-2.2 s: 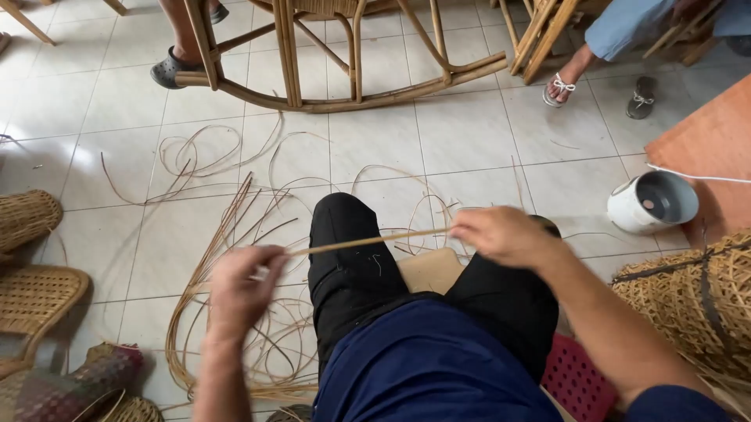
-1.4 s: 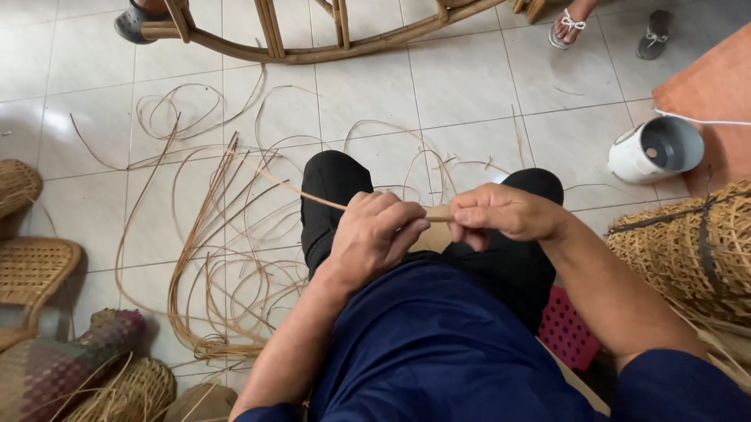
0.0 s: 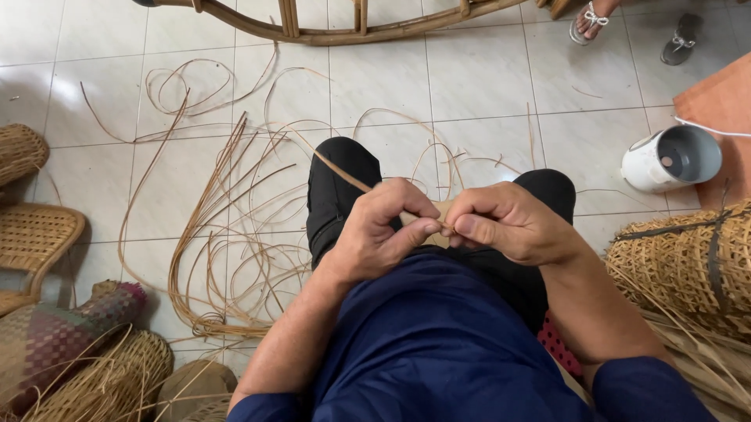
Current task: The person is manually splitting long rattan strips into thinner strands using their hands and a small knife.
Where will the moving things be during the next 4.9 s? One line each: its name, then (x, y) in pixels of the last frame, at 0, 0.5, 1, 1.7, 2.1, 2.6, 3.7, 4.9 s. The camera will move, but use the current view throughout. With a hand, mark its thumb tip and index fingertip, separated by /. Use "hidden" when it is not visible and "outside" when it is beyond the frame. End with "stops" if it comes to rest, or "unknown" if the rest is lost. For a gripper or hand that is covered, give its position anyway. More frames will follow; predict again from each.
long thin rattan strip: (343, 175) (436, 182) (433, 167) (428, 151) (429, 134) (417, 111) (429, 149) (333, 199)
left hand: (438, 224)/(437, 219) (442, 237)/(437, 214) (435, 224)/(437, 214) (438, 216)/(444, 206) (436, 217)/(447, 207) (425, 214)/(441, 205) (449, 231)/(433, 210) (458, 229)/(451, 226)
right hand: (456, 223)/(447, 239) (450, 223)/(445, 236) (440, 222)/(440, 238) (445, 218)/(445, 229) (441, 227)/(444, 231) (437, 220)/(445, 233) (447, 217)/(442, 230) (463, 213)/(443, 193)

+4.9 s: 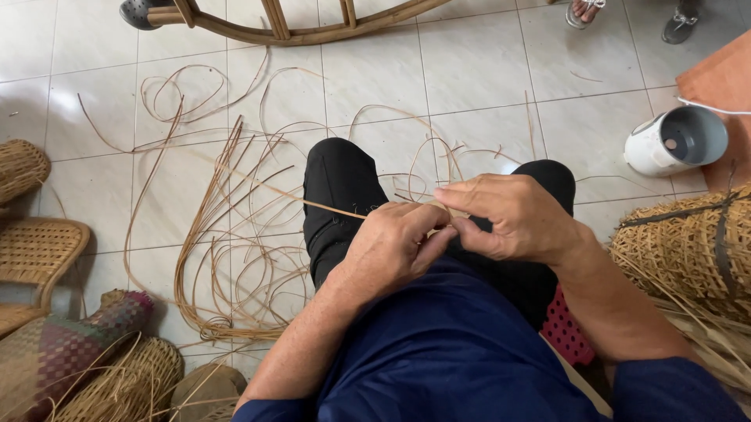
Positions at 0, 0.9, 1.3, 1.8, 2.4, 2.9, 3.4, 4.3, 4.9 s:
long thin rattan strip: (323, 206) (311, 201) (309, 202) (308, 202) (318, 191) (334, 192) (278, 210) (341, 192) (341, 214)
left hand: (452, 232)/(445, 229) (452, 230)/(440, 225) (449, 228)/(438, 222) (448, 224)/(434, 223) (443, 231)/(434, 235) (449, 249)/(437, 249) (387, 249)/(389, 249) (490, 265)/(449, 266) (462, 268)/(448, 276)
right hand: (457, 215)/(436, 195) (454, 217)/(434, 203) (453, 211)/(431, 207) (450, 208)/(428, 209) (451, 224)/(434, 217) (480, 223)/(464, 230) (602, 122)/(618, 71) (496, 246)/(486, 266) (483, 254)/(483, 269)

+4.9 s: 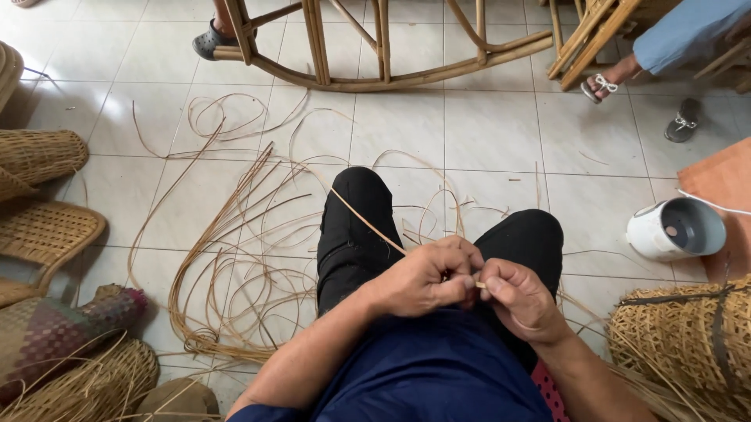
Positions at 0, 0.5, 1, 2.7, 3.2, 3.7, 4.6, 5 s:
long thin rattan strip: (366, 223) (361, 214) (367, 198) (509, 89) (451, 170) (388, 257) (326, 224) (327, 238)
left hand: (472, 282)/(457, 290) (480, 276)/(469, 282) (480, 256)/(477, 238) unknown
right hand: (490, 278)/(488, 293) (484, 280)/(484, 304) (517, 308)/(501, 273) (663, 239)/(659, 246) unknown

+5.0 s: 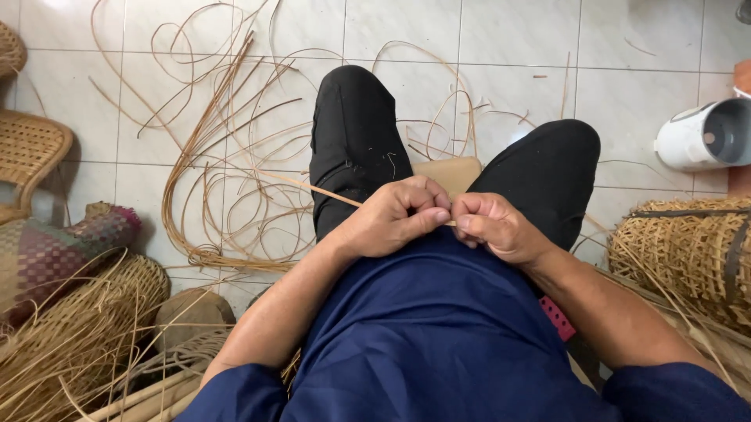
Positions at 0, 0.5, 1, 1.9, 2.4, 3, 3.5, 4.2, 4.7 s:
long thin rattan strip: (329, 193) (313, 214) (317, 197) (301, 228) (248, 212) (341, 176) (331, 201) (282, 206) (330, 190)
left hand: (444, 217)/(423, 234) (414, 219)/(395, 240) (439, 182)/(421, 202) (414, 225)/(401, 244) (351, 204)/(344, 216) (467, 207)/(433, 214) (449, 211)/(441, 229) (383, 202)/(372, 217) (437, 193)/(419, 209)
right hand: (455, 221)/(461, 234) (468, 224)/(470, 238) (458, 209)/(471, 205) (439, 235)/(462, 238) (491, 200)/(492, 200) (465, 219)/(471, 220) (448, 231)/(453, 231) (485, 218)/(487, 210) (453, 206)/(460, 210)

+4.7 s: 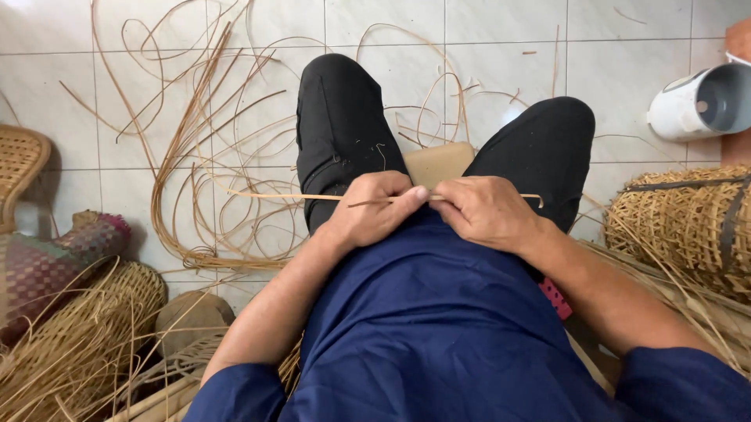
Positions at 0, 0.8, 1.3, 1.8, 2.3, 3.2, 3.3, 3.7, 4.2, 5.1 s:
long thin rattan strip: (311, 197) (311, 212) (309, 221) (326, 198) (324, 207) (295, 225) (292, 228) (328, 202) (325, 213) (331, 199)
left hand: (421, 193)/(404, 209) (421, 219)/(387, 231) (418, 229)/(384, 244) (452, 199)/(422, 207) (447, 210)/(426, 220) (449, 186)/(431, 209) (449, 180)/(432, 203) (460, 182)/(435, 201) (452, 203)/(429, 214) (461, 194)/(434, 203)
right hand: (438, 204)/(446, 207) (435, 219)/(427, 222) (428, 232)/(431, 229) (460, 203)/(453, 213) (446, 218)/(445, 219) (458, 205)/(454, 214) (459, 204)/(450, 210) (460, 193)/(458, 204) (446, 212)/(449, 213) (473, 196)/(466, 208)

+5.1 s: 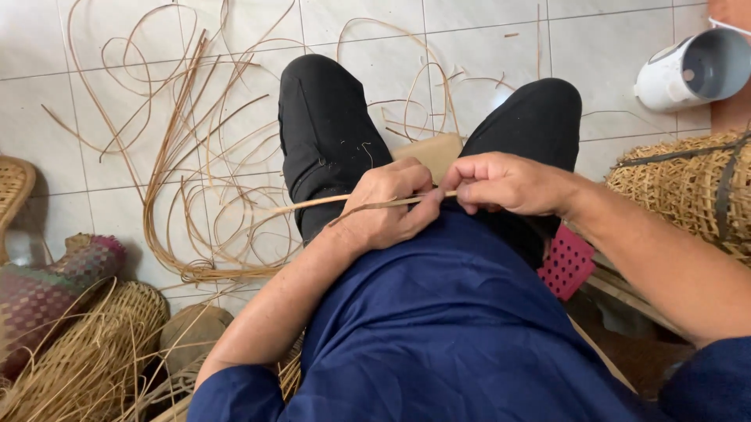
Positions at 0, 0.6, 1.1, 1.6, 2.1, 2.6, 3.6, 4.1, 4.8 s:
long thin rattan strip: (315, 203) (310, 223) (297, 239) (286, 237) (266, 240) (381, 226) (330, 185) (354, 173) (366, 163)
left hand: (445, 191)/(419, 202) (441, 205)/(417, 221) (434, 195)/(419, 215) (425, 202)/(410, 223) (400, 220)/(379, 236) (362, 236)/(334, 255) (275, 163)/(272, 184) (316, 159)/(285, 166) (305, 144)/(298, 116)
right hand: (460, 192)/(454, 204) (444, 217)/(444, 212) (451, 197)/(460, 205) (437, 212)/(436, 213) (420, 221)/(421, 226) (419, 225)/(416, 229) (487, 185)/(536, 44) (459, 166)/(462, 180) (476, 178)/(479, 179)

